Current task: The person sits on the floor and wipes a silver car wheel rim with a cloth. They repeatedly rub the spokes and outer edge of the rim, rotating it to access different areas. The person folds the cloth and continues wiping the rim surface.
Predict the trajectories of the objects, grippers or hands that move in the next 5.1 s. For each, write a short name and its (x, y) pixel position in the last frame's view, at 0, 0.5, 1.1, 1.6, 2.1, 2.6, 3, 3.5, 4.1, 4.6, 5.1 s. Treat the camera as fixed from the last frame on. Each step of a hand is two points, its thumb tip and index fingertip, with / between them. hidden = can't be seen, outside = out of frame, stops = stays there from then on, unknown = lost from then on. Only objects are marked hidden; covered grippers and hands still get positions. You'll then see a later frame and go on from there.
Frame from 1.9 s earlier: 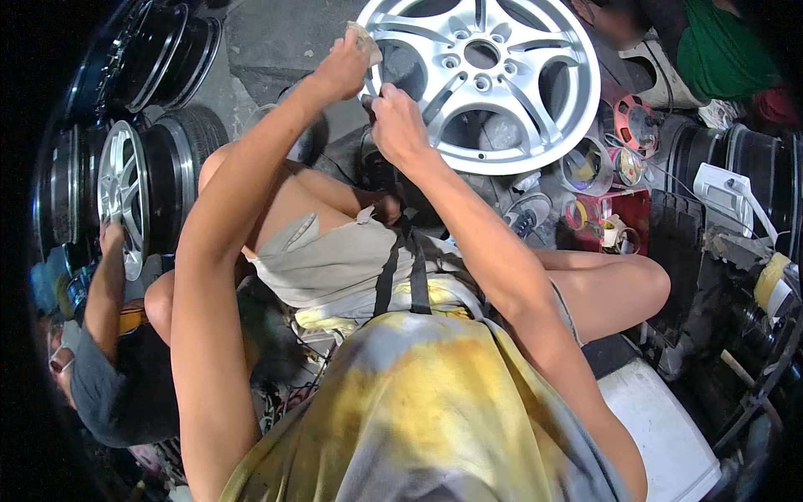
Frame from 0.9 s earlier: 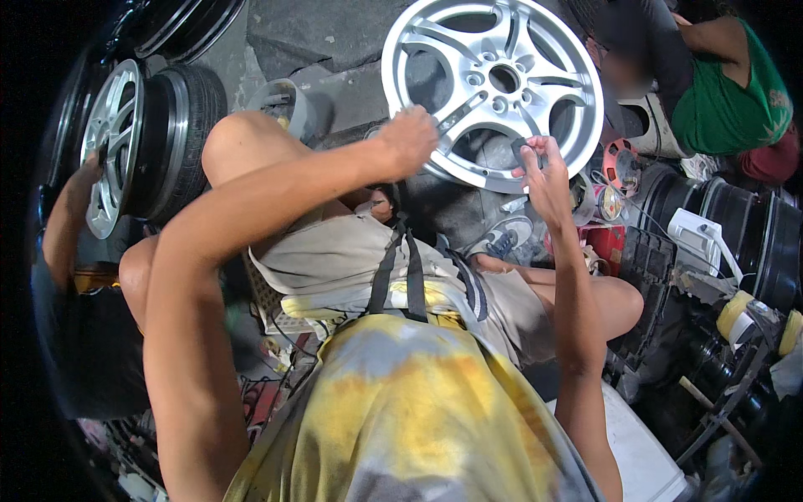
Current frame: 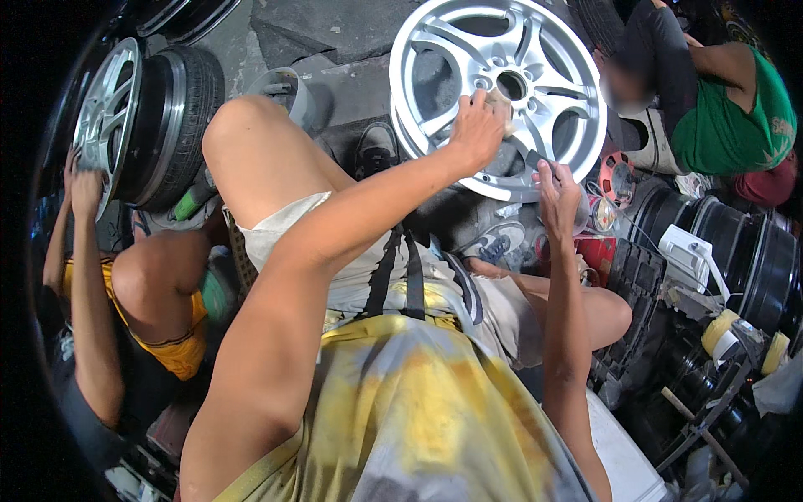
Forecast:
beige cloth: (499, 105) (492, 106) (393, 30) (410, 12) (418, 17) (406, 13) (405, 7) (409, 9) (411, 16) stops
small dark sandpaper piece: (537, 162) (532, 167) hidden hidden hidden hidden hidden hidden hidden (440, 148) (439, 146)
left hand: (494, 127)/(506, 105) (482, 130)/(485, 122) (385, 1)/(370, 8) outside outside outside outside outside outside outside outside
right hand: (543, 162)/(541, 164) (533, 164)/(529, 164) (476, 118)/(481, 116) (482, 115)/(492, 114) (488, 110)/(500, 113) (511, 102)/(502, 116) (459, 107)/(454, 116) (464, 97)/(466, 107) (479, 125)/(483, 122) (455, 144)/(462, 146) (439, 145)/(447, 151)

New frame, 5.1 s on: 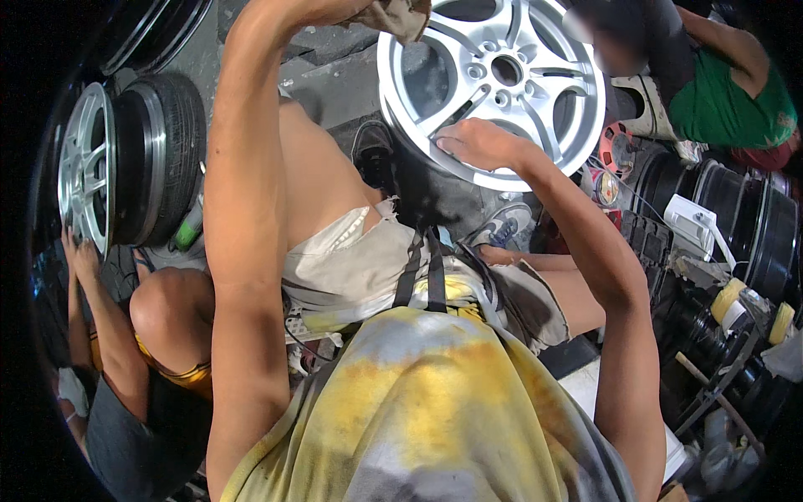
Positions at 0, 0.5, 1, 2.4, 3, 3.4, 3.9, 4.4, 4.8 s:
beige cloth: (399, 18) (404, 16) (394, 9) (411, 22) (406, 29) (412, 35) (431, 51) (440, 50) (427, 60)
small dark sandpaper piece: (438, 142) hidden hidden (420, 135) (487, 158) hidden hidden hidden hidden
left hand: outside outside outside outside/(422, 10) (404, 8)/(413, 20) (408, 12)/(415, 18) (423, 28)/(436, 33) (426, 25)/(435, 27) (422, 23)/(427, 26)
right hand: (438, 141)/(446, 144) (422, 129)/(408, 161) (424, 118)/(414, 121) (403, 132)/(393, 137) (495, 171)/(490, 164) (470, 177)/(466, 171) (484, 173)/(484, 173) (483, 164)/(478, 159) (511, 165)/(515, 170)

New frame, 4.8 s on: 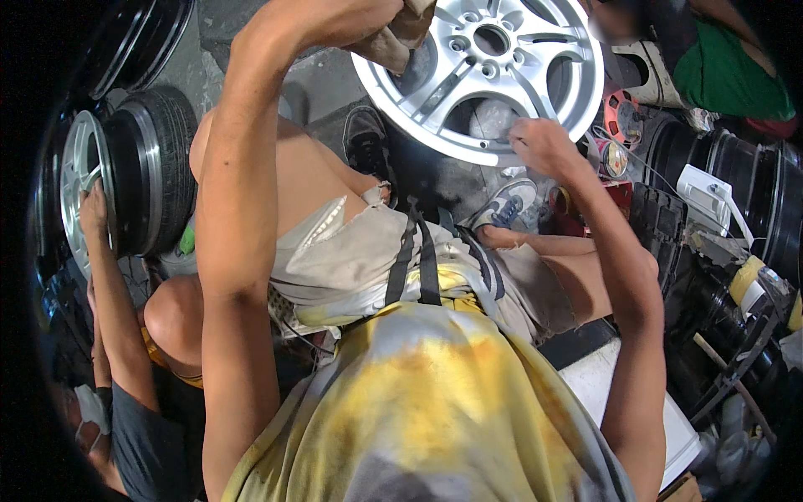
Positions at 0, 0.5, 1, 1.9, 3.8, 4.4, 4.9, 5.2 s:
beige cloth: (399, 36) (394, 38) (411, 34) (416, 28) (408, 33) (517, 82) (442, 125) (502, 132)
left hand: outside/(395, 3) outside (396, 2)/outside (403, 0)/(408, 6) outside (510, 123)/(517, 103) (428, 144)/(438, 132) (495, 143)/(496, 135)
right hand: (511, 141)/(517, 146) (472, 153)/(480, 151) (456, 143)/(458, 132) (501, 95)/(501, 81) (505, 105)/(516, 103) (621, 156)/(620, 161) (620, 179)/(621, 181) (620, 183)/(623, 186)

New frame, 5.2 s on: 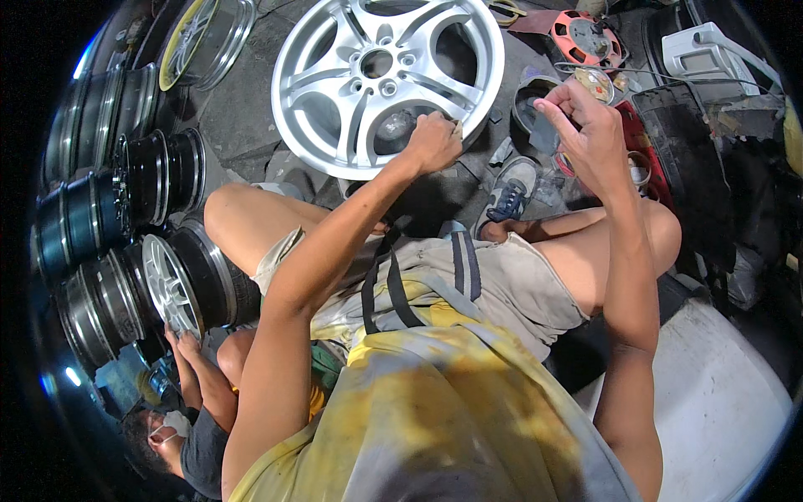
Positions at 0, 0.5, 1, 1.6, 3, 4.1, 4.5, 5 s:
beige cloth: (453, 128) (415, 151) (366, 125) (374, 49) (434, 140) (349, 151) (349, 150) (276, 132)
small dark sandpaper piece: hidden hidden hidden hidden hidden (528, 118) (532, 122) (520, 138)
left hand: (451, 141)/(452, 133) (404, 160)/(411, 150) (344, 140)/(365, 133) (363, 92)/(382, 63) (430, 158)/(434, 143) (336, 178)/(354, 153) (338, 160)/(341, 153) (268, 116)/(260, 136)
right hand: (544, 105)/(556, 105) (536, 108)/(552, 106) (545, 116)/(559, 114) (543, 116)/(556, 113) (538, 117)/(552, 112) (527, 120)/(542, 114) (527, 118)/(541, 111) (523, 120)/(529, 111)

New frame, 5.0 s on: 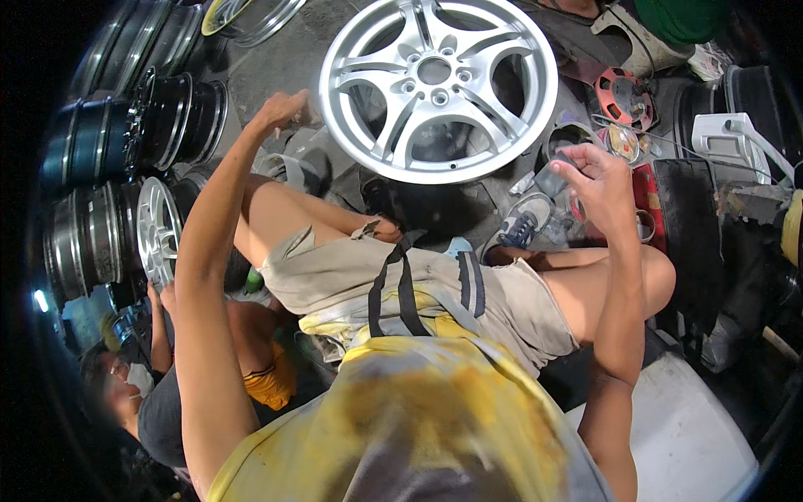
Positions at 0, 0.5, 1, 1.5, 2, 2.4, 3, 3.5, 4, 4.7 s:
beige cloth: (307, 112) (331, 144) (341, 47) (374, 111) (388, 119) (385, 121) (392, 130) (400, 137) (399, 136) (392, 131)
small dark sandpaper piece: (552, 178) (519, 100) hidden hidden hidden (459, 111) (459, 157) (458, 159) (457, 161) hidden
left hand: (305, 93)/(290, 111) (349, 127)/(343, 134) (339, 50)/(334, 51) (369, 89)/(372, 79) (381, 98)/(385, 86) (377, 98)/(380, 92) (388, 101)/(392, 91) (397, 108)/(400, 101) (394, 107)/(397, 104) (387, 107)/(394, 100)
right hand: (559, 162)/(565, 155) (511, 92)/(519, 92) (475, 135)/(479, 141) (454, 140)/(452, 135) (469, 121)/(462, 116) (474, 126)/(469, 123) (466, 163)/(465, 157) (463, 168)/(467, 169) (465, 171)/(474, 169) (461, 155)/(461, 155)

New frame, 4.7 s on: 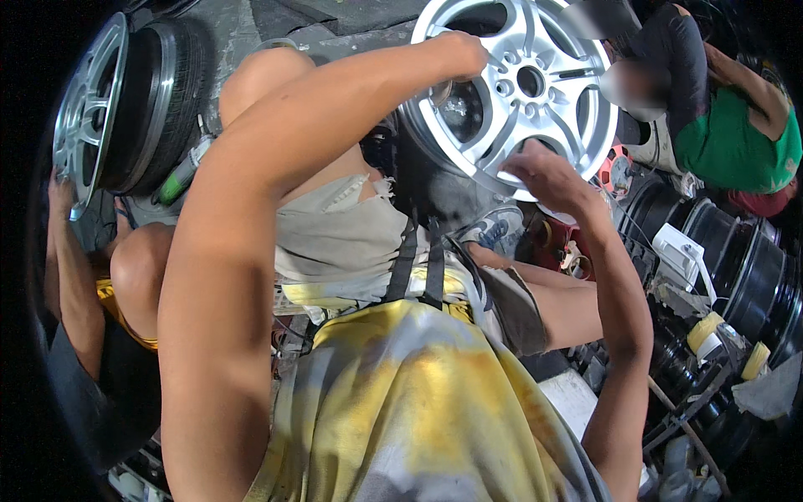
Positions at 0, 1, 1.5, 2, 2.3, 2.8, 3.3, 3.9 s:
beige cloth: (442, 92) (451, 94) (460, 102) (520, 45) (509, 115) (505, 123) hidden hidden
left hand: (457, 68)/(463, 65) (453, 78)/(485, 72) (465, 88)/(491, 87) (524, 55)/(519, 46) (495, 127)/(502, 106) (491, 141)/(484, 127) (455, 208)/(460, 200) (455, 202)/(467, 192)
right hand: (516, 165)/(510, 161) (479, 151)/(471, 156) (498, 92)/(494, 100) (530, 147)/(526, 134) (519, 147)/(526, 133) (527, 147)/(529, 134) (508, 119)/(512, 124) (511, 132)/(514, 130)

